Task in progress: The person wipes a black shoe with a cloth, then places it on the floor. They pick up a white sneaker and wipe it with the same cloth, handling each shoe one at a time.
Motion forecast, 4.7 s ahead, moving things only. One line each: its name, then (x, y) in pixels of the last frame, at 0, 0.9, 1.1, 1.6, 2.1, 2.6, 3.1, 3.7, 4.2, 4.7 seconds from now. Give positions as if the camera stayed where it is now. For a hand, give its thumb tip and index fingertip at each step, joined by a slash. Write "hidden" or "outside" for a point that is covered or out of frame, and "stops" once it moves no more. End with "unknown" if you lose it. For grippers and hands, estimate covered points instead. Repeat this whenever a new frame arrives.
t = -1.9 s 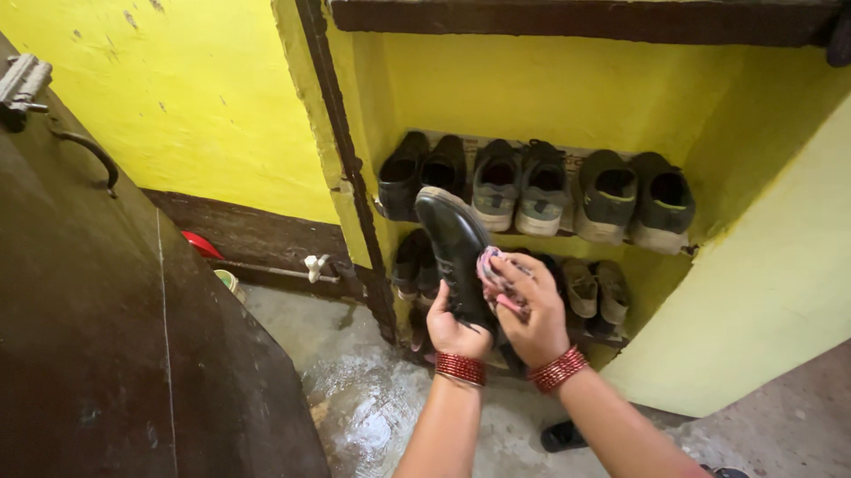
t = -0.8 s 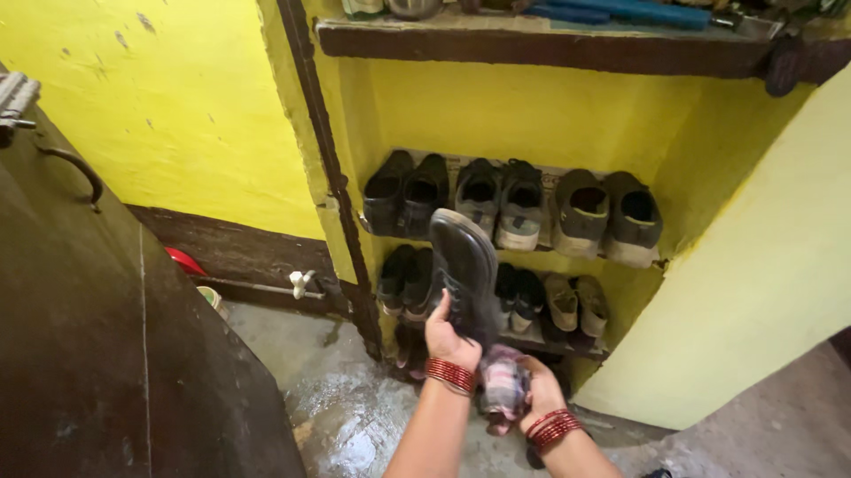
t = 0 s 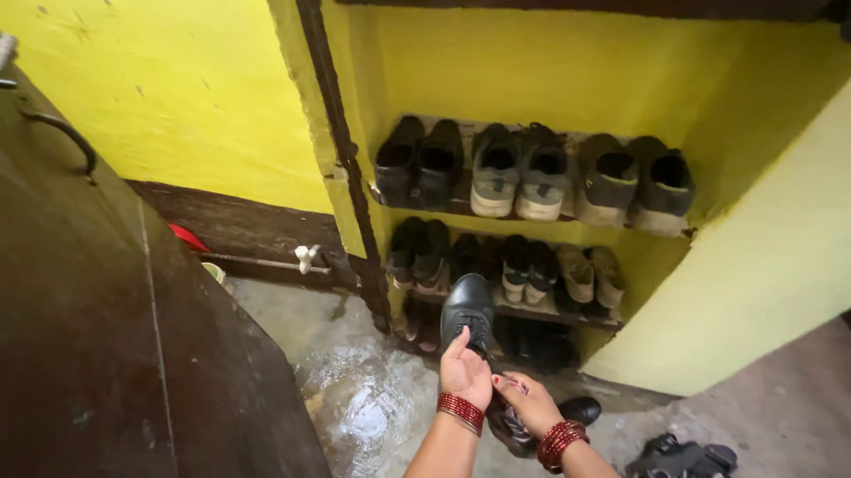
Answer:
black lace-up shoe: (467, 319) (577, 293) (579, 293) (583, 292) (582, 267) (572, 261) stops
pink patterned cloth: (511, 422) hidden hidden (604, 346) (597, 292) (582, 293) (568, 294) (560, 361) (501, 417) (522, 447)
left hand: (462, 327)/(477, 316) (566, 313)/(564, 318) (576, 313)/(578, 313) (568, 314)/(561, 311) (538, 330)/(534, 324) (528, 353)/(522, 351) (536, 354)/(532, 351) (532, 361)/(528, 357) (484, 389)/(483, 385) (503, 415)/(502, 412)
right hand: (496, 381)/(495, 382) (572, 369)/(581, 348) (586, 355)/(587, 349) (598, 315)/(602, 320) (589, 265)/(593, 273) (561, 278)/(567, 264) (567, 276)/(577, 264) (561, 340)/(579, 329) (505, 393)/(520, 380) (527, 426)/(539, 413)

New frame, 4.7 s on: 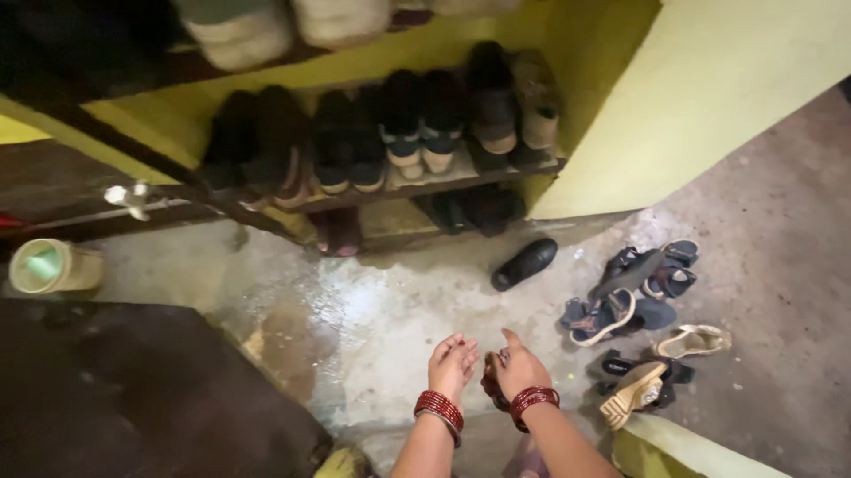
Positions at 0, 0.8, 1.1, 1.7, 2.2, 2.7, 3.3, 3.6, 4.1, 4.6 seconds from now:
black lace-up shoe: (524, 264) (524, 264) (524, 264) (540, 288) (523, 327) (505, 302) (411, 250) (379, 176) (393, 171) (467, 217)
pink patterned cloth: (493, 381) (517, 360) (508, 360) (497, 344) (544, 348) (599, 333) (602, 354) (656, 459) outside outside
left hand: (463, 345)/(462, 336) (497, 343)/(493, 337) (479, 343)/(477, 338) (463, 351)/(463, 347) (482, 363)/(479, 358) (499, 319)/(507, 314) (421, 289)/(420, 283) (348, 263)/(364, 291) (355, 437)/(313, 394) outside
right hand: (494, 355)/(506, 328) (516, 342)/(521, 325) (504, 344)/(507, 330) (490, 329)/(495, 319) (510, 345)/(510, 333) (556, 369)/(543, 357) (528, 451)/(521, 427) outside outside (799, 416)/(691, 351)

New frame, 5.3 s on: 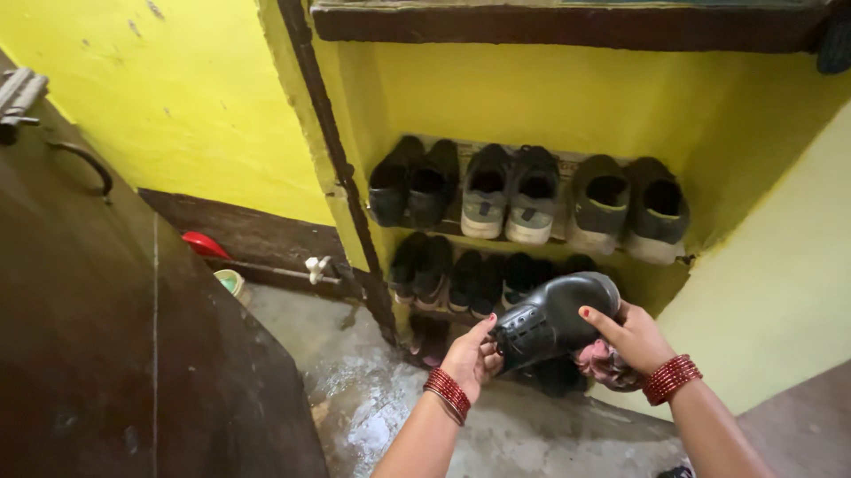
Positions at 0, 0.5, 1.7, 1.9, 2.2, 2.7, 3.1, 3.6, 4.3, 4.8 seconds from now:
black lace-up shoe: (548, 323) (526, 312) (377, 287) (373, 273) (360, 277) (334, 259) (291, 277) (278, 264) (252, 255) (223, 235)
pink patterned cloth: (606, 364) (614, 312) (392, 239) (367, 258) (366, 251) (360, 185) (257, 239) (274, 262) (231, 200) (259, 261)
left hand: (491, 317)/(500, 329) (496, 313)/(504, 315) (358, 295)/(368, 298) (353, 286)/(367, 281) (337, 285)/(349, 297) (302, 277)/(316, 273) (272, 286)/(290, 282) (246, 297)/(263, 283) (227, 270)/(243, 263) (204, 268)/(223, 250)
right hand: (585, 312)/(587, 309) (619, 279)/(618, 273) (399, 248)/(391, 234) (368, 275)/(359, 256) (376, 265)/(358, 247) (364, 196)/(357, 179) (252, 255)/(252, 238) (274, 281)/(270, 262) (231, 218)/(224, 192) (249, 274)/(258, 249)

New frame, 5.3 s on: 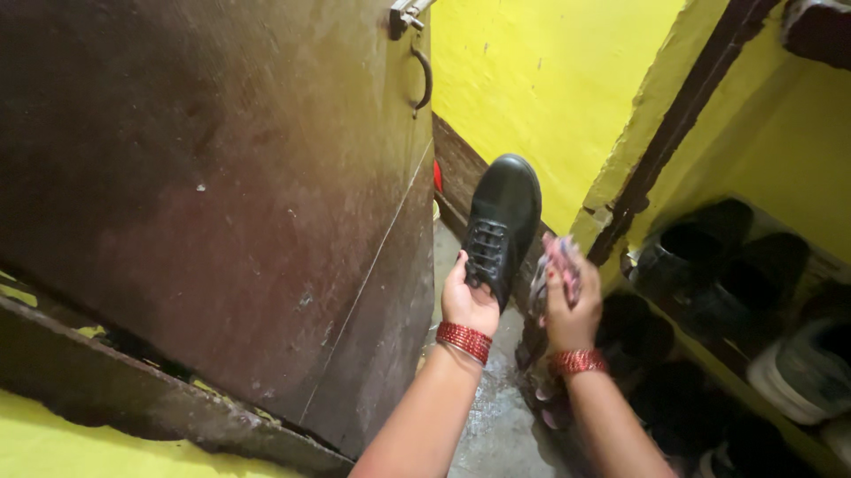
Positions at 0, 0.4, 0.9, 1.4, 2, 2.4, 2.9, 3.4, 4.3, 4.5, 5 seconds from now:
black lace-up shoe: (500, 231) (538, 242) (560, 312) (555, 364) (537, 361) (548, 386) (592, 431) (569, 435) (506, 425) (503, 432) (452, 460)
pink patterned cloth: (558, 271) (570, 253) (628, 398) (600, 375) (605, 402) (708, 448) (612, 452) (724, 474) outside (586, 462) (458, 432)
left hand: (460, 253)/(477, 243) (502, 270)/(519, 263) (569, 326)/(559, 351) (597, 419)/(601, 397) (557, 417)/(554, 406) (559, 419)/(534, 434) (611, 475)/(612, 466) (570, 447)/(548, 475) (429, 447)/(465, 439) (421, 457)/(448, 464) (399, 467)/(431, 465)
right hand: (550, 271)/(567, 249) (560, 280)/(571, 244) (626, 399)/(638, 376) (604, 406)/(595, 365) (608, 435)/(600, 394) (701, 467)/(708, 437) outside/(604, 448) outside/(719, 449) outside outside/(593, 443) (468, 469)/(443, 439)

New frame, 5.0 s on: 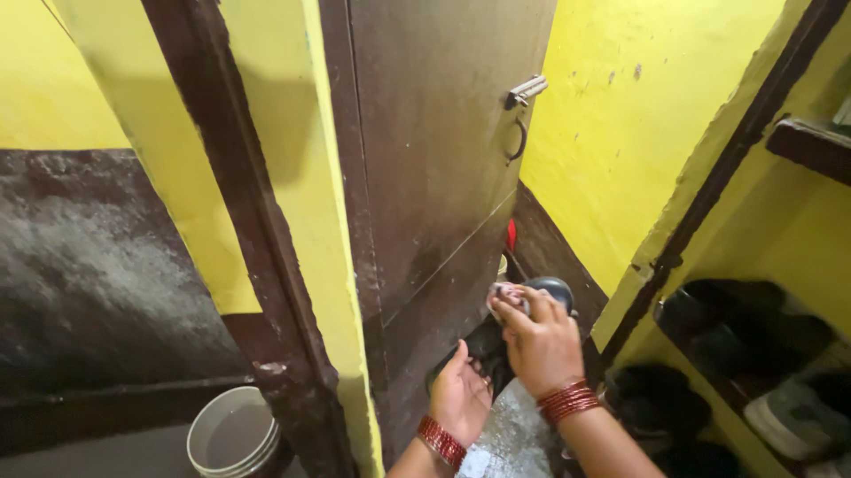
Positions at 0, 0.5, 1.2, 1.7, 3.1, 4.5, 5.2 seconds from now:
black lace-up shoe: (497, 340) (498, 322) (500, 294) (527, 263) (538, 328) (527, 296) (616, 342)
pink patterned cloth: (507, 301) (583, 263) (547, 362) (546, 299) (659, 318) (548, 280) (693, 334)
left hand: (460, 338)/(481, 343) (447, 325)/(476, 324) (457, 311)/(471, 310) (489, 294)/(510, 280) (541, 334)/(521, 332) (567, 339)/(560, 332) (622, 339)/(602, 351)
right hand: (510, 329)/(497, 303) (581, 286)/(583, 247) (541, 367)/(546, 347) (532, 320)/(541, 283) (680, 317)/(680, 296) (548, 302)/(543, 270) (689, 356)/(697, 325)

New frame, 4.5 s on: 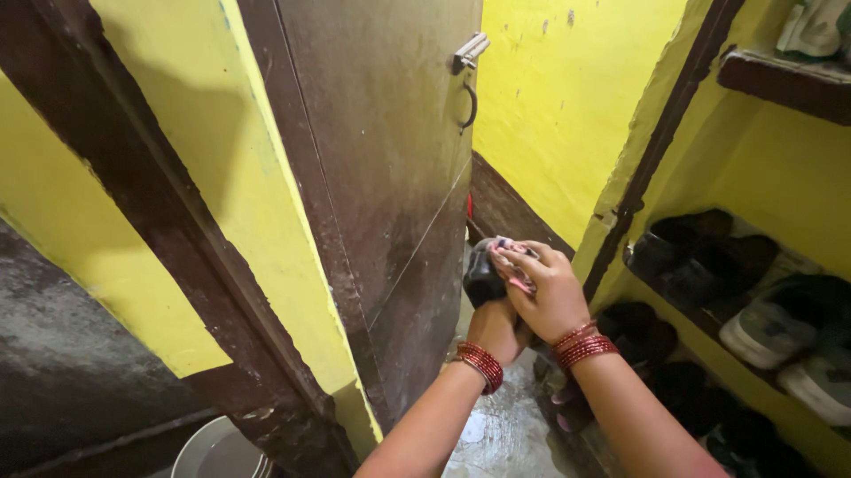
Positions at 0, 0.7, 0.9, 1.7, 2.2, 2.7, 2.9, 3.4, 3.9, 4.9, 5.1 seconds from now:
black lace-up shoe: (489, 279) (580, 312) (623, 330) (612, 352) (554, 349) (609, 361) (648, 379) (689, 433) (638, 393) (573, 323) (568, 319)
pink patterned cloth: (511, 262) (652, 295) (638, 313) (652, 341) (622, 398) (601, 434) (623, 462) outside (673, 477) (588, 378) (584, 374)
left hand: (534, 317)/(526, 310) (585, 309)/(567, 322) (622, 324)/(618, 339) (589, 341)/(589, 356) (523, 347)/(533, 346) (572, 373)/(585, 370) (608, 387)/(623, 384) (665, 426)/(657, 414) (631, 422)/(601, 396) (563, 334)/(541, 321) (543, 333)/(541, 317)
right hand: (513, 284)/(504, 252) (650, 318)/(655, 287) (640, 344)/(631, 306) (655, 372)/(651, 332) (620, 404)/(623, 394) (583, 432)/(606, 431) (616, 446)/(635, 446) outside (666, 429)/(674, 440) (573, 355)/(588, 344) (571, 355)/(587, 344)

